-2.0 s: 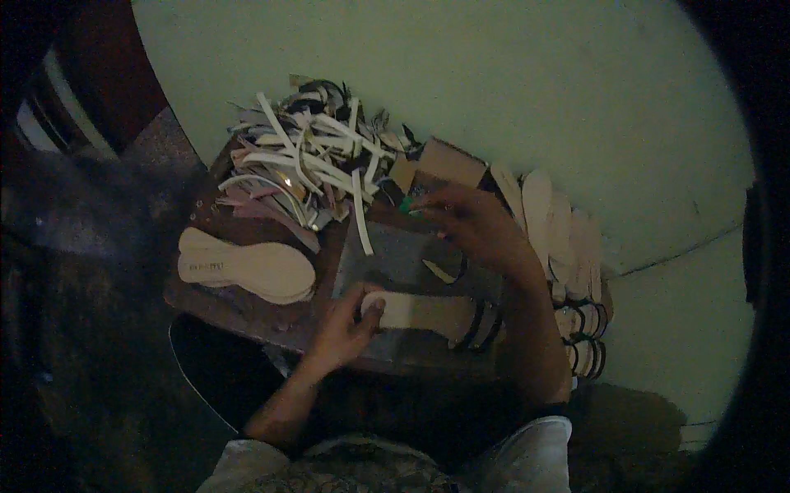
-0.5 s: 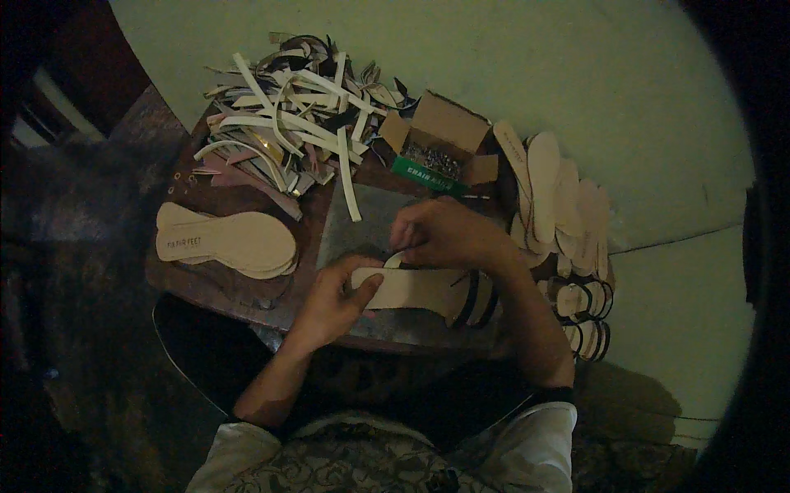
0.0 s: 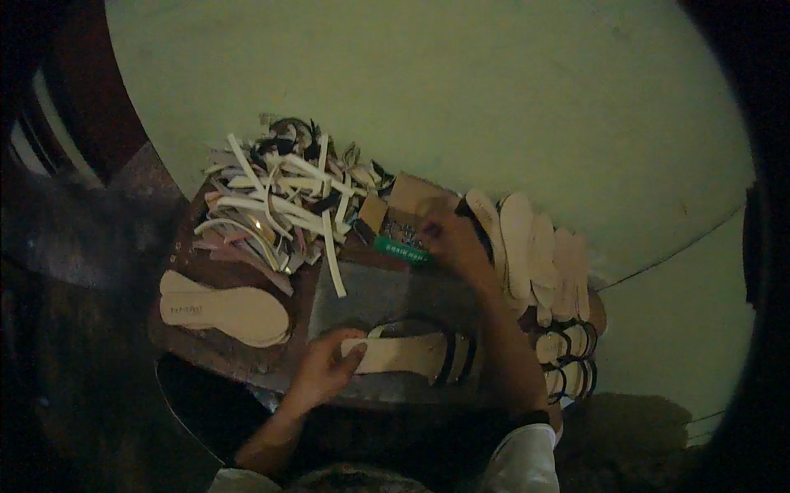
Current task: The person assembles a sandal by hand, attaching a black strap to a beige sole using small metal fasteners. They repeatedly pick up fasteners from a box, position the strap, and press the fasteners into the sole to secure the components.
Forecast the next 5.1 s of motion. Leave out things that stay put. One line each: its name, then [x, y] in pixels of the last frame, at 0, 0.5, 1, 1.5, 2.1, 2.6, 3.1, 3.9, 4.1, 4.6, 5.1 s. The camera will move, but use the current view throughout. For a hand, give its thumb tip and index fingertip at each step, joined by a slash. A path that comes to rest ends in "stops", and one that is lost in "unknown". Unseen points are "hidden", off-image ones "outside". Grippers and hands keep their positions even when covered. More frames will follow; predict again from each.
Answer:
black strap with beige lining: [413, 322] [408, 321] [411, 327] [414, 321] [415, 323] [415, 323] [416, 324] [418, 327] [414, 331] [414, 341] [415, 330]
small dome-headed metal nail: hidden hidden hidden [369, 358] [380, 343] [376, 345] [379, 345] hidden hidden hidden hidden
right hand: [421, 236]/[421, 231] [411, 237]/[414, 236] [423, 222]/[431, 219] [384, 361]/[381, 351] [387, 351]/[387, 343] [386, 354]/[387, 344] [386, 353]/[389, 346] [381, 349]/[389, 334] [380, 346]/[387, 334] stops

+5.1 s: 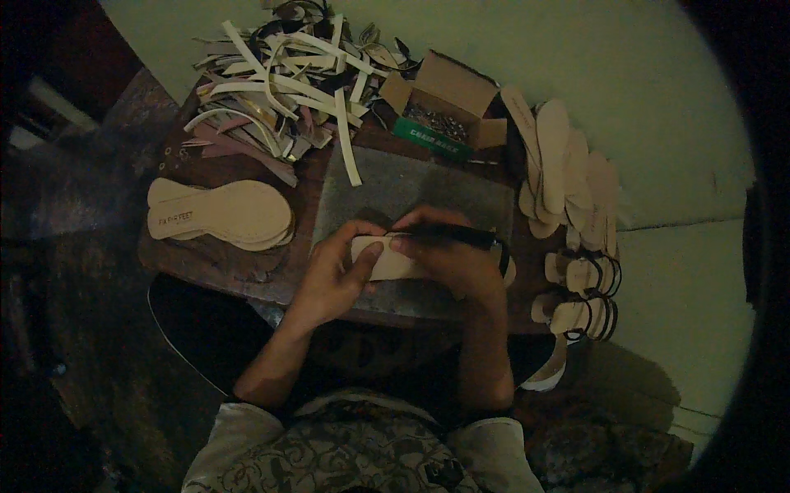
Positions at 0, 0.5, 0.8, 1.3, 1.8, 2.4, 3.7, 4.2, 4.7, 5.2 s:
beige sandal sole with two black front straps: [431, 260] [428, 259] [427, 254] [420, 228] [410, 209] [422, 199] [354, 215] [345, 227] [343, 231] [340, 239]
black strap with beige lining: [444, 230] [440, 235] [445, 225] [433, 235] [397, 252] [411, 255] [426, 278] [427, 270] [427, 271] [417, 268]
small dome-headed metal nail: hidden hidden [389, 235] [369, 224] [351, 225] hidden hidden [397, 279] [397, 280] hidden
left hand: [381, 250]/[381, 235] [379, 251]/[379, 237] [379, 245]/[382, 228] [361, 234]/[363, 221] [348, 239]/[343, 223] [370, 263]/[356, 244] [379, 258]/[370, 232] [380, 258]/[368, 226] [379, 258]/[369, 228] [382, 260]/[381, 236]
right hand: [399, 244]/[403, 231] [395, 242]/[396, 233] [403, 237]/[409, 217] [486, 275]/[478, 245] [440, 303]/[441, 287] [438, 289]/[449, 256] [434, 274]/[432, 231] [426, 250]/[423, 224] [422, 252]/[420, 225] [427, 255]/[414, 228]

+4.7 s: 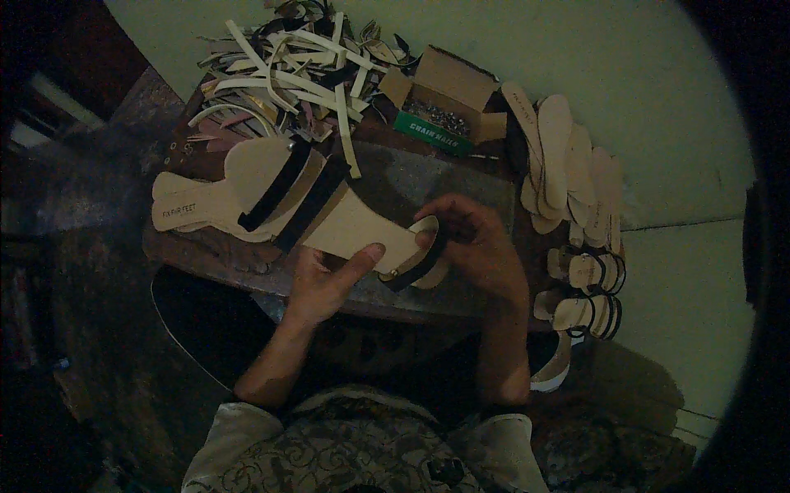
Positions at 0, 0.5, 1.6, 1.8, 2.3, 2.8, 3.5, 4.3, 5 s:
beige sandal sole with two black front straps: [342, 222] [340, 230] [336, 207] [349, 204] [343, 219] [340, 218] [339, 220] stops
black strap with beige lining: [426, 263] [416, 260] [413, 227] [420, 225] [412, 238] [412, 235] [422, 235] stops
small dome-headed metal nail: [395, 271] hidden hidden hidden hidden hidden [401, 254] stops
left hand: [378, 250]/[368, 219] [381, 252]/[381, 228] [378, 220]/[374, 205] [383, 219]/[378, 205] [379, 232]/[379, 217] [381, 232]/[378, 216] [385, 234]/[384, 215] stops
right hand: [421, 244]/[418, 217] [426, 247]/[413, 220] [456, 224]/[456, 193] [468, 175]/[472, 157] [445, 118]/[445, 112] [450, 109]/[457, 107] [431, 248]/[434, 236] [430, 241]/[433, 224] [424, 231]/[429, 205]

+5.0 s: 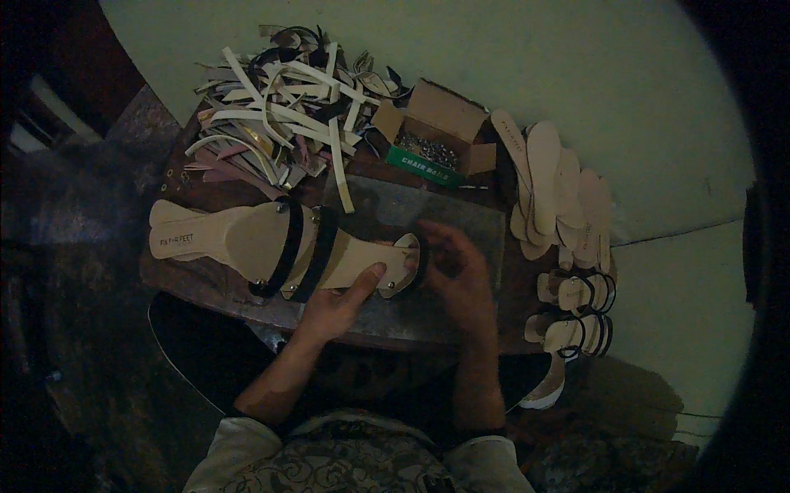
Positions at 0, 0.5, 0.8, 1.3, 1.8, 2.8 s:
beige sandal sole with two black front straps: [337, 258] [338, 258] [339, 258] [335, 256] [330, 249] [390, 235]
black strap with beige lining: [420, 267] [419, 272] [417, 274] [415, 273] [407, 271] [420, 289]
right hand: [416, 263]/[420, 238] [413, 261]/[415, 243] [413, 262]/[413, 247] [415, 259]/[410, 251] [406, 259]/[409, 241] [433, 325]/[463, 279]

